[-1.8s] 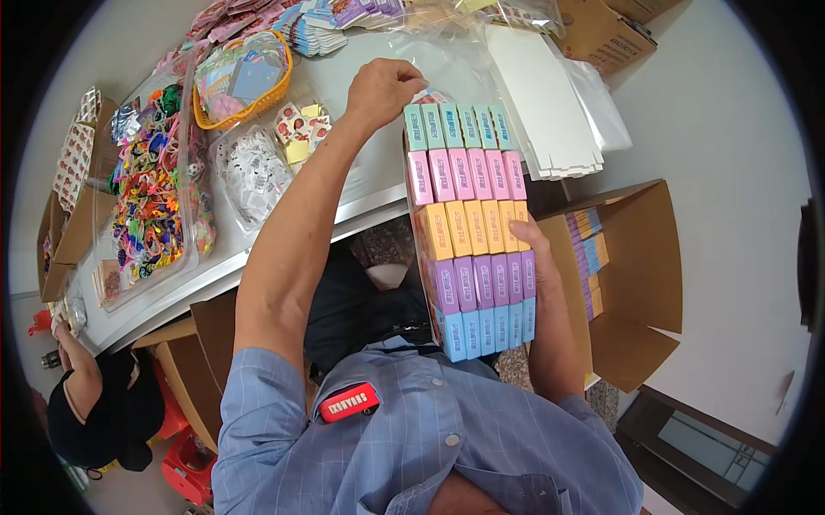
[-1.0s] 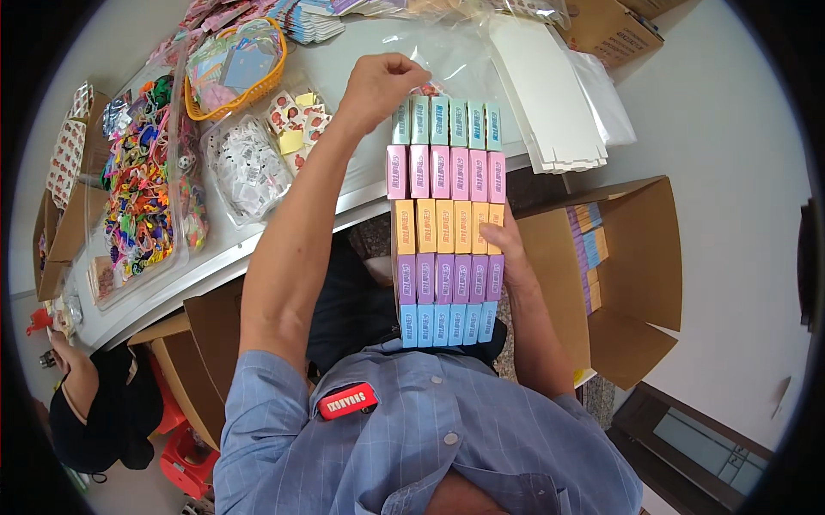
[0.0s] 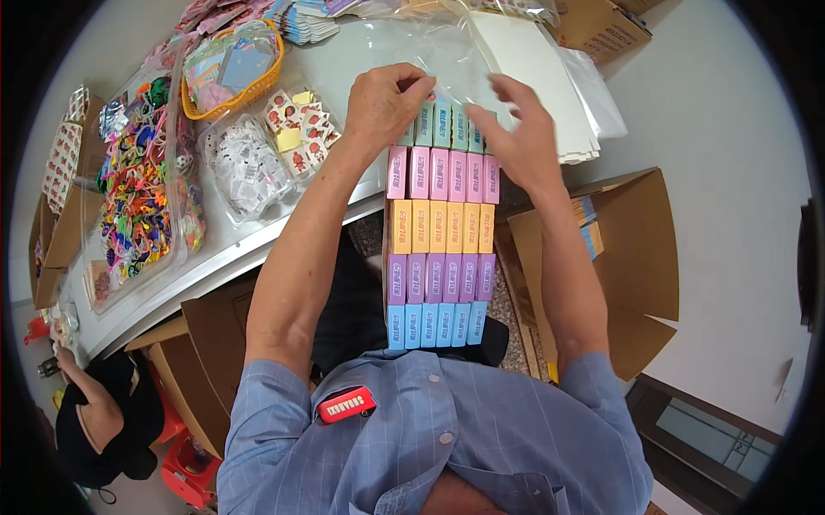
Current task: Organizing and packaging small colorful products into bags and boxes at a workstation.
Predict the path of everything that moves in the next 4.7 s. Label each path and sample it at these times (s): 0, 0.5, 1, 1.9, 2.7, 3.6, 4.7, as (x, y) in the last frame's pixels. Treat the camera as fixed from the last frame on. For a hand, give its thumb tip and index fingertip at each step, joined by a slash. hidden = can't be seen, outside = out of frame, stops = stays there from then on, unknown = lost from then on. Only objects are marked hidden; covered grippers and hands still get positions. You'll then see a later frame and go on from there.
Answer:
clear plastic bag: (445, 62) (442, 54) (455, 63) (456, 70) (463, 79) (467, 82) (473, 95)
left hand: (428, 82)/(425, 83) (426, 79)/(421, 73) (422, 79)/(419, 81) (414, 100)/(411, 96) (401, 137)/(411, 127) (400, 148)/(407, 143) (401, 174)/(392, 156)
right hand: (483, 106)/(498, 81) (481, 81)/(478, 71) (498, 93)/(496, 88) (509, 121)/(513, 115) (508, 140)/(511, 131) (498, 146)/(500, 133) (513, 159)/(503, 155)

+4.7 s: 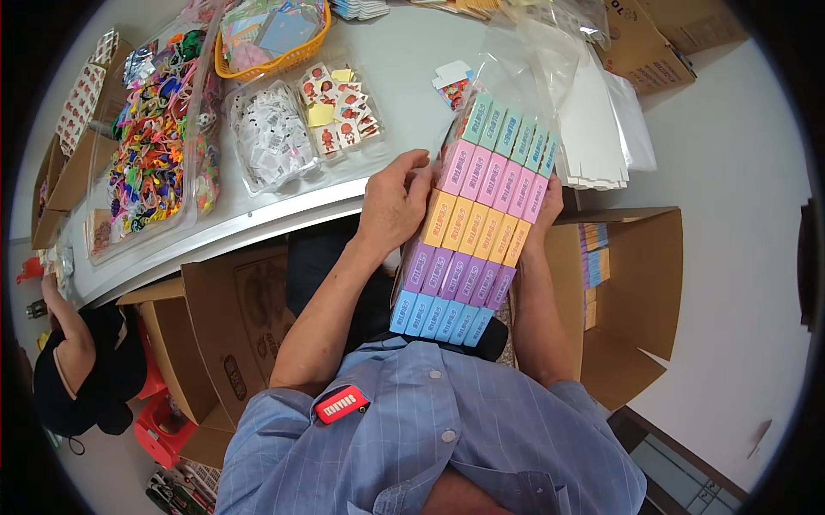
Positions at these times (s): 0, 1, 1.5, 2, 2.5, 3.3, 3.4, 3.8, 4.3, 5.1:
display pack of pastel-colored boxes: (474, 224) (445, 217) (435, 212) (437, 211) (439, 211) (437, 212) (436, 212) (434, 209) (446, 220) (454, 225)
clear plastic bag: (513, 103) (493, 88) (492, 82) (497, 80) (495, 83) (491, 84) (491, 85) (488, 83) (494, 100) (495, 108)
left hand: (430, 171)/(422, 151) (418, 116)/(413, 116) (416, 140)/(413, 129) (417, 144)/(415, 143) (421, 144)/(419, 147) (421, 146)/(419, 147) (419, 146)/(418, 146) (417, 147)/(415, 146) (418, 155)/(417, 156) (419, 149)/(417, 149)
right hand: (540, 173)/(530, 167) (521, 165)/(506, 168) (506, 166)/(501, 166) (510, 173)/(492, 172) (509, 176)/(492, 173) (503, 182)/(489, 168) (501, 185)/(490, 169) (493, 174)/(492, 165) (507, 205)/(508, 201) (523, 183)/(528, 173)

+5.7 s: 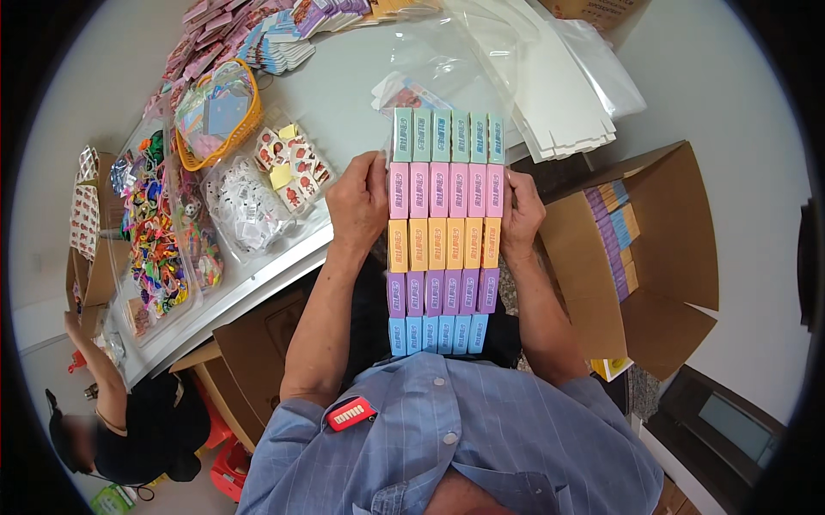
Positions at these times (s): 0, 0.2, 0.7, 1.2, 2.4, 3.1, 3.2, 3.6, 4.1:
display pack of pastel-colored boxes: (443, 236) (443, 236) (445, 237) (446, 237) (449, 238) (442, 43) (439, 27) outside (309, 3)
clear plastic bag: (450, 103) (436, 112) (444, 130) (444, 131) (451, 185) (440, 56) (440, 34) outside (312, 9)
left hand: (386, 163)/(379, 158) (381, 183)/(376, 181) (390, 208)/(385, 204) (387, 194)/(380, 183) (394, 293)/(390, 291) outside/(313, 21) outside unknown
right hand: (502, 178)/(500, 171) (509, 173)/(507, 167) (496, 202)/(500, 194) (498, 192)/(493, 181) (481, 278)/(483, 262) outside outside unknown

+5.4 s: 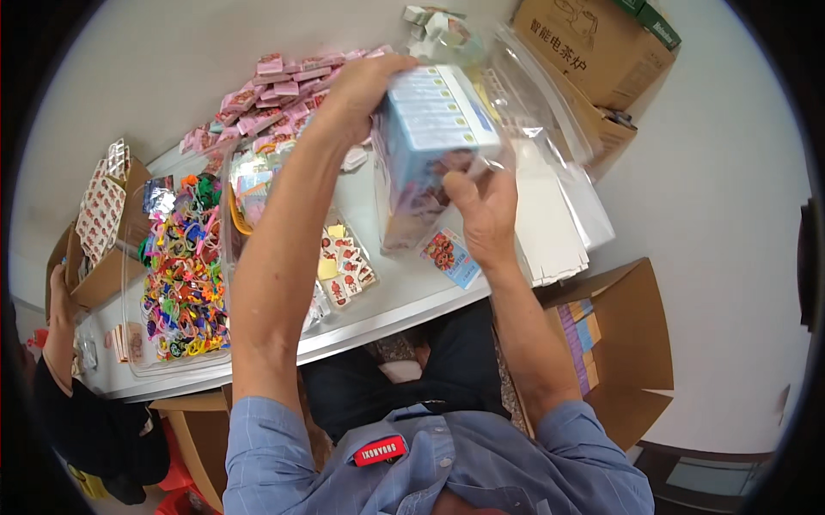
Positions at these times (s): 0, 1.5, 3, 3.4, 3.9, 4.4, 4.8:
display pack of pastel-colored boxes: (429, 154) (446, 174) stops
clear plastic bag: (432, 157) (448, 143) (447, 146) (447, 142) (453, 146) (448, 156) (448, 156)
left hand: (420, 63)/(428, 74) (384, 7)/(390, 14) (404, 23)/(418, 16) (371, 9)/(388, 10) (384, 2)/(399, 5) (383, 15)/(381, 12) (369, 9)/(369, 11)
right hand: (457, 171)/(493, 123) (539, 34)/(518, 29) (423, 1)/outside outside (583, 385)/(580, 382) (609, 239)/(604, 217) (578, 68)/(559, 66)

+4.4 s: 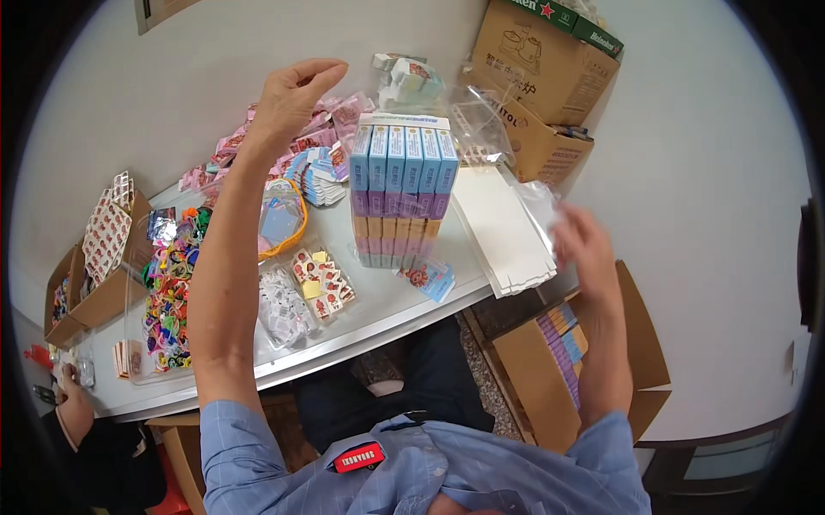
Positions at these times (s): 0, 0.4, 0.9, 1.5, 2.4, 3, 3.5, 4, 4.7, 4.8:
left hand: (342, 69)/(343, 66) (331, 65)/(334, 66) (326, 103)/(342, 104) (304, 126)/(325, 134) (331, 155)/(333, 166) (328, 164)/(330, 175) (332, 165)/(336, 170) (333, 165)/(333, 166) (343, 152)/(344, 149) (346, 157)/(348, 150)
right hand: (556, 230)/(553, 214) (498, 86)/(487, 89) (509, 125)/(482, 120) (500, 155)/(476, 156) (475, 171)/(469, 164) (480, 168)/(471, 172) (478, 165)/(471, 170) (467, 146)/(458, 136) (457, 135)/(446, 132) (454, 137)/(449, 137)

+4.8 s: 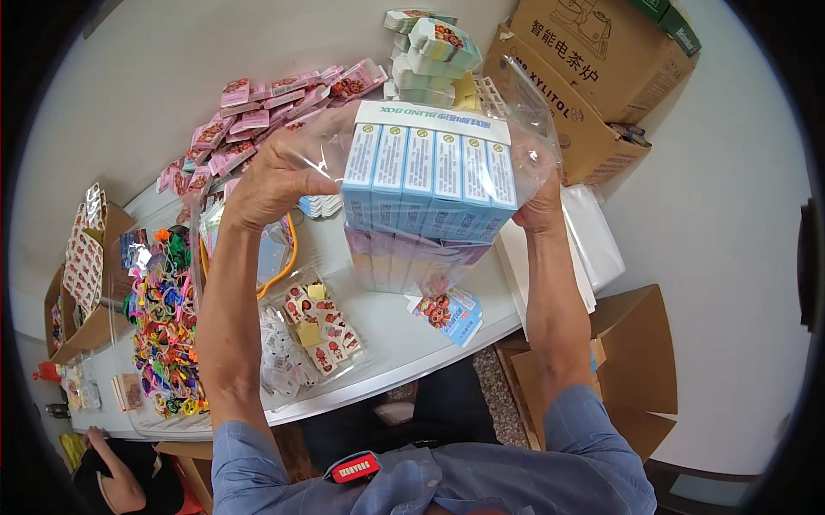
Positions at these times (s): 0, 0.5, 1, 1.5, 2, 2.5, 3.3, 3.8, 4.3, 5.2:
display pack of pastel-colored boxes: (423, 203) (434, 209) (441, 204) (464, 241) (481, 403) (498, 419) (654, 404) (652, 421) (611, 408) (566, 404)
clear plastic bag: (423, 201) (434, 207) (439, 204) (464, 241) (481, 403) (498, 419) (653, 405) (652, 421) (611, 408) (566, 404)
left hand: (337, 193)/(341, 178) (360, 202)/(362, 169) (394, 169)/(382, 105) (343, 80)/(401, 82) (425, 291)/(450, 290) (493, 425)/(447, 350) (614, 357)/(607, 310) (513, 325)/(519, 315) (496, 316)/(493, 295) (492, 338)/(462, 286)
right hand: (507, 154)/(498, 152) (508, 152)/(493, 138) (488, 154)/(466, 128) (513, 112)/(488, 103) (523, 309)/(501, 300) (564, 360)/(527, 345) (667, 427)/(657, 410) (661, 435)/(665, 424) (621, 417)/(623, 412) (582, 401)/(574, 410)

